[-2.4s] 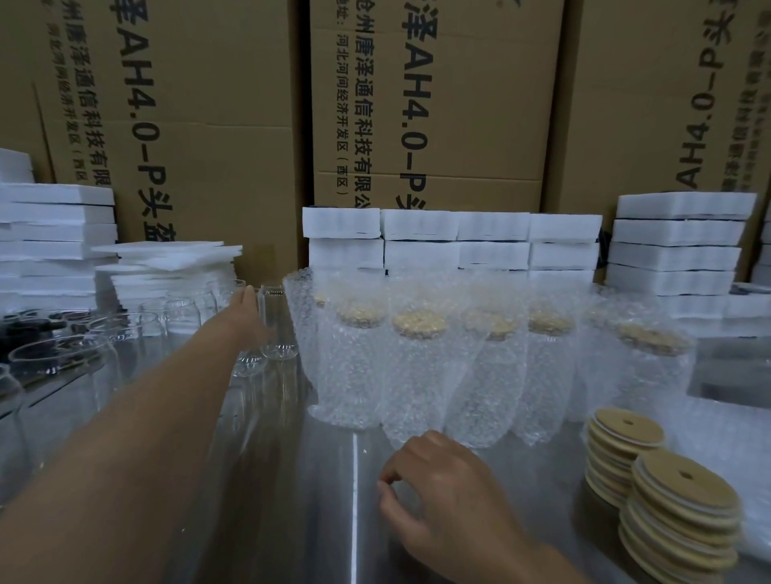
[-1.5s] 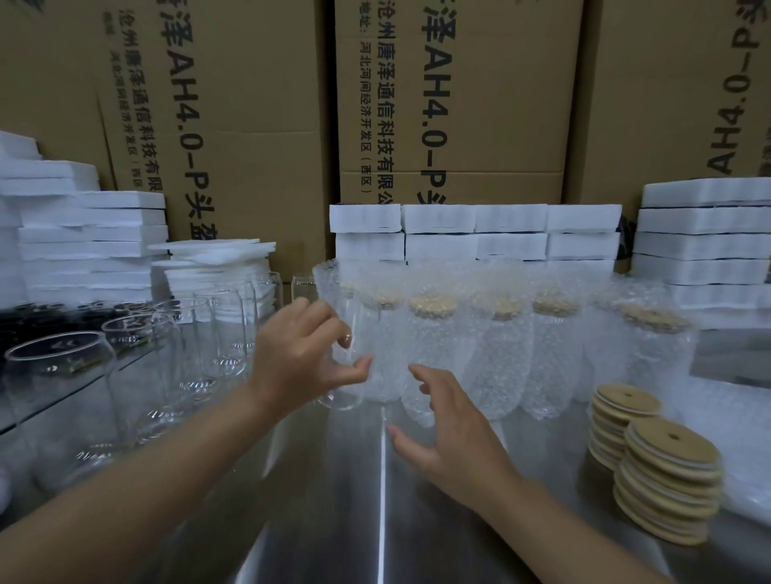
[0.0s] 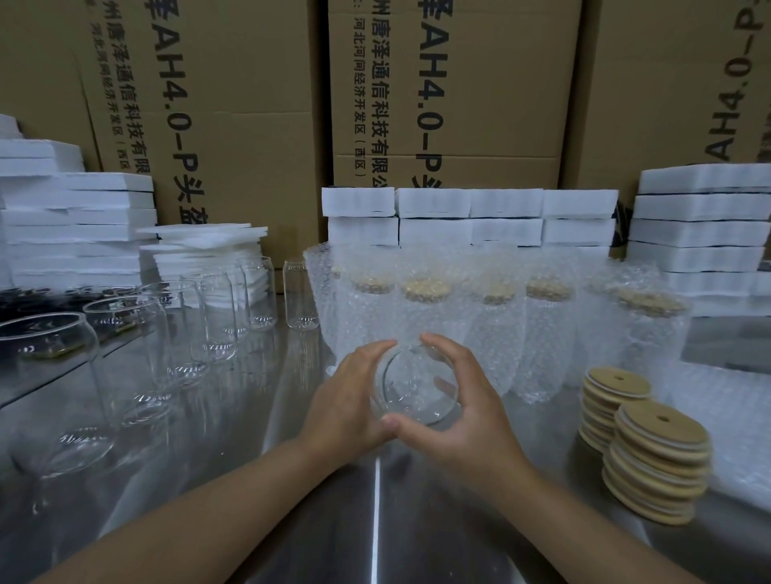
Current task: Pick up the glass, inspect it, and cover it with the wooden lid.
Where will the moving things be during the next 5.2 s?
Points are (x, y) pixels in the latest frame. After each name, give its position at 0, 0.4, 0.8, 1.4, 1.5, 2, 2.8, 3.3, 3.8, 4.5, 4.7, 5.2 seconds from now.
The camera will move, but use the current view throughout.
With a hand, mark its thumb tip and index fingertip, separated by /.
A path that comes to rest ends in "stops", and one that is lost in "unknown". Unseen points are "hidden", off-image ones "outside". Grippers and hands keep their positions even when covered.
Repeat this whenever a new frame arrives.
clear drinking glass: (416, 383) (426, 387) (422, 390) (409, 370) (412, 371) (374, 354) (430, 391) (439, 401) (432, 394) (427, 406) (420, 401) (468, 372)
left hand: (419, 417)/(397, 339) (426, 420)/(403, 342) (433, 431)/(406, 349) (427, 414)/(394, 342) (426, 414)/(393, 342) (426, 397)/(366, 318) (396, 349)/(470, 391) (403, 360)/(470, 408) (399, 361)/(470, 396) (396, 361)/(440, 375) (387, 357)/(447, 379) (462, 412)/(434, 364)
right hand: (380, 422)/(412, 336) (399, 396)/(432, 347) (444, 342)/(430, 350) (436, 359)/(432, 320) (422, 375)/(428, 321) (430, 375)/(431, 327) (396, 411)/(427, 331) (421, 374)/(428, 348) (459, 350)/(430, 334) (423, 365)/(421, 323) (415, 372)/(440, 321) (471, 338)/(504, 306)

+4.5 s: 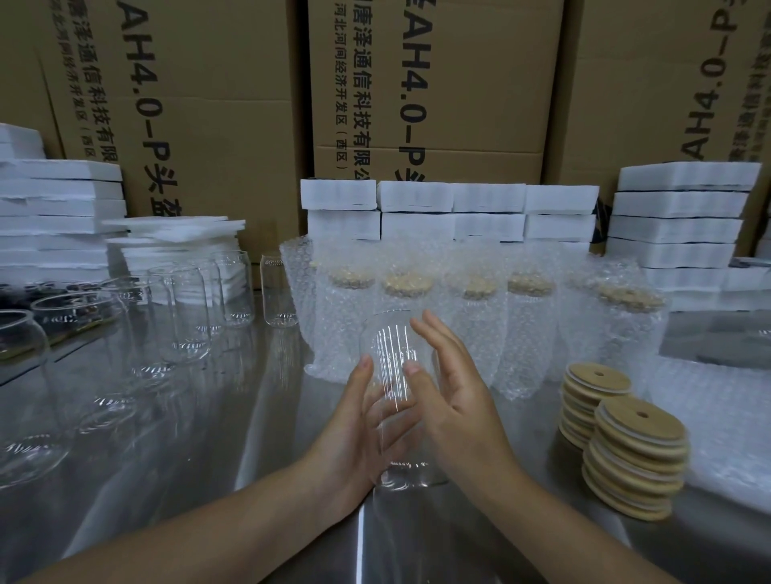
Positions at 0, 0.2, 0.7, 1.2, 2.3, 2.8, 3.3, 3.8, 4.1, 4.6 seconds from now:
clear drinking glass: (405, 406) (398, 401) (447, 370) (451, 370) (440, 375) (386, 376) (391, 376) (400, 378) (423, 378) (420, 378)
round wooden lid: (599, 378) (599, 378) (599, 378) (599, 378) (599, 378) (599, 378) (598, 378) (522, 305) (480, 300) (438, 328)
left hand: (373, 359)/(420, 373) (364, 355)/(427, 377) (440, 411)/(414, 362) (403, 378)/(425, 357) (433, 422)/(440, 393) (417, 398)/(407, 371) (426, 416)/(381, 355) (431, 425)/(382, 357) (446, 445)/(398, 362) (447, 449)/(402, 364)
right hand: (401, 363)/(398, 320) (392, 371)/(418, 317) (450, 335)/(485, 302) (439, 348)/(492, 304) (418, 355)/(470, 299) (475, 299)/(451, 321) (538, 368)/(579, 352) (497, 297)/(527, 279) (478, 309)/(491, 312) (429, 332)/(417, 303)

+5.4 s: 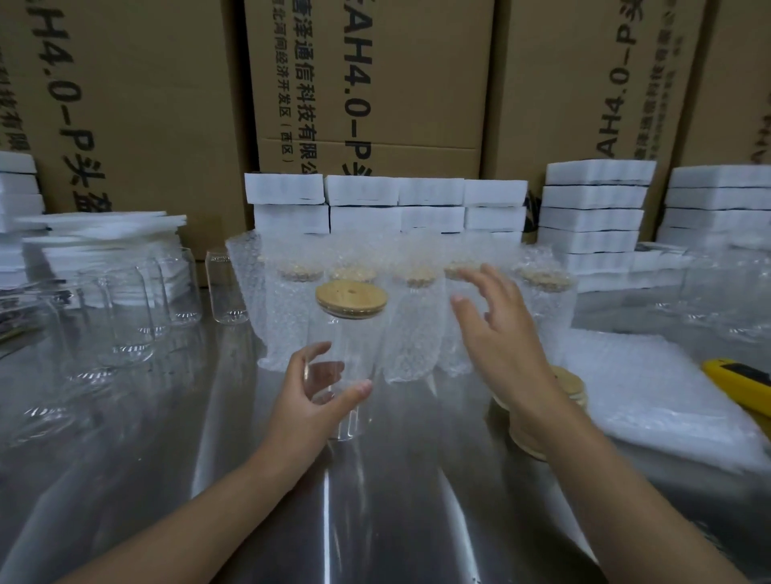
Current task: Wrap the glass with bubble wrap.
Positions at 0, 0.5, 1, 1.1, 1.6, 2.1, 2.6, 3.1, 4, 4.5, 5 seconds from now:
clear drinking glass: (345, 366) (335, 364) (331, 360) (331, 361) (323, 357) (309, 350) (308, 349) (316, 356) (307, 352) (319, 358) (330, 364)
round wooden lid: (351, 297) (334, 289) (327, 285) (328, 285) (316, 281) (295, 274) (294, 274) (290, 271) (279, 274) (298, 279) (328, 288)
bubble wrap bag: (651, 388) (654, 386) (645, 383) (643, 382) (512, 362) (422, 422) (410, 416) (412, 404) (402, 405) (403, 410) (410, 412)
left hand: (368, 392)/(336, 344) (353, 383)/(333, 341) (347, 378)/(328, 337) (347, 379)/(328, 339) (341, 376)/(321, 334) (327, 365)/(307, 327) (327, 364)/(307, 325) (337, 365)/(333, 337) (332, 342)/(328, 342) (343, 351)/(335, 350) (360, 361)/(319, 340)
right hand: (454, 291)/(452, 265) (587, 376)/(608, 369) (591, 382)/(619, 369) (594, 380)/(623, 370) (464, 283)/(476, 300) (362, 391)/(379, 394) (378, 439)/(384, 442) (357, 396)/(353, 411) (368, 393)/(364, 398) (361, 402)/(367, 391) (367, 366)/(354, 355)

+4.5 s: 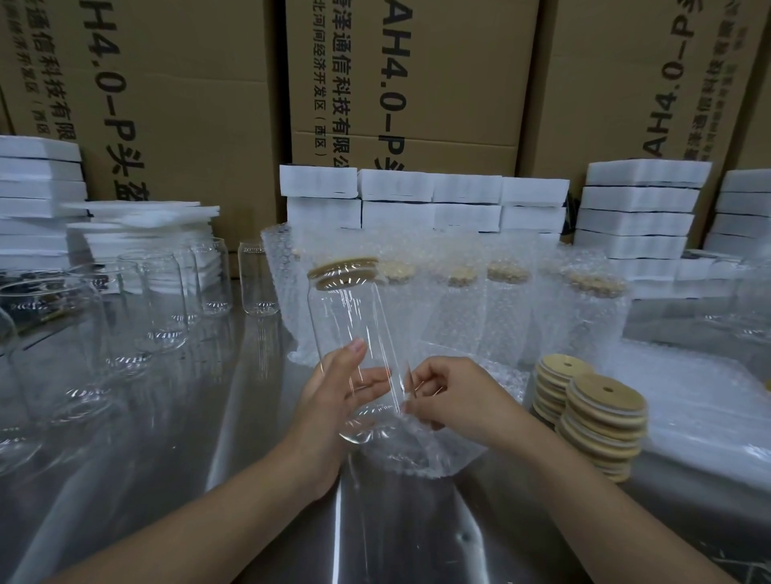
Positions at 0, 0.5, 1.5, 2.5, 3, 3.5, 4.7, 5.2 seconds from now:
clear drinking glass: (359, 355) (370, 362) (435, 346) (428, 357) (421, 352) (355, 348) (384, 391) (389, 375)
round wooden lid: (343, 271) (374, 282) (457, 275) (443, 279) (442, 274) (331, 275) (371, 316) (388, 297)
bubble wrap bag: (446, 415) (459, 418) (450, 407) (432, 417) (429, 419) (398, 422) (389, 407) (387, 367)
left hand: (387, 349)/(373, 348) (405, 361)/(356, 336) (370, 368)/(387, 385) (360, 356)/(359, 327) (442, 427)/(350, 325) (393, 368)/(332, 307) (418, 388)/(361, 312) (388, 366)/(327, 284)
right hand: (398, 403)/(404, 392) (407, 366)/(394, 354) (399, 354)/(437, 321) (387, 359)/(435, 323) (384, 356)/(424, 318) (371, 396)/(373, 328) (393, 361)/(398, 301) (356, 406)/(394, 321)

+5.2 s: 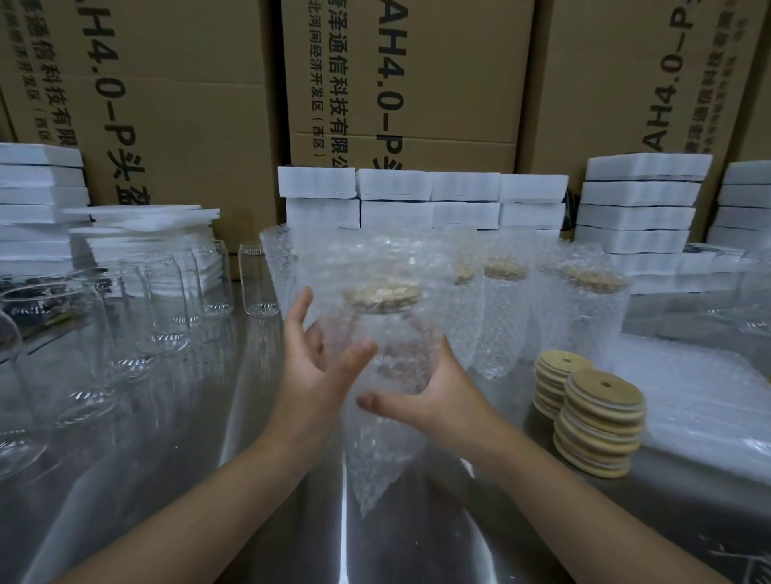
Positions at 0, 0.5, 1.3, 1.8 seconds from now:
clear drinking glass: (385, 373) (345, 327) (264, 316) (272, 313)
round wooden lid: (383, 296) (351, 251) (257, 265) (266, 264)
bubble wrap bag: (383, 365) (346, 315) (260, 304) (268, 301)
left hand: (382, 364)/(324, 284) (387, 346)/(317, 276) (294, 316)/(226, 283) (297, 316)/(245, 293)
right hand: (353, 404)/(391, 320) (379, 368)/(401, 300) (378, 374)/(401, 299) (382, 395)/(375, 375)

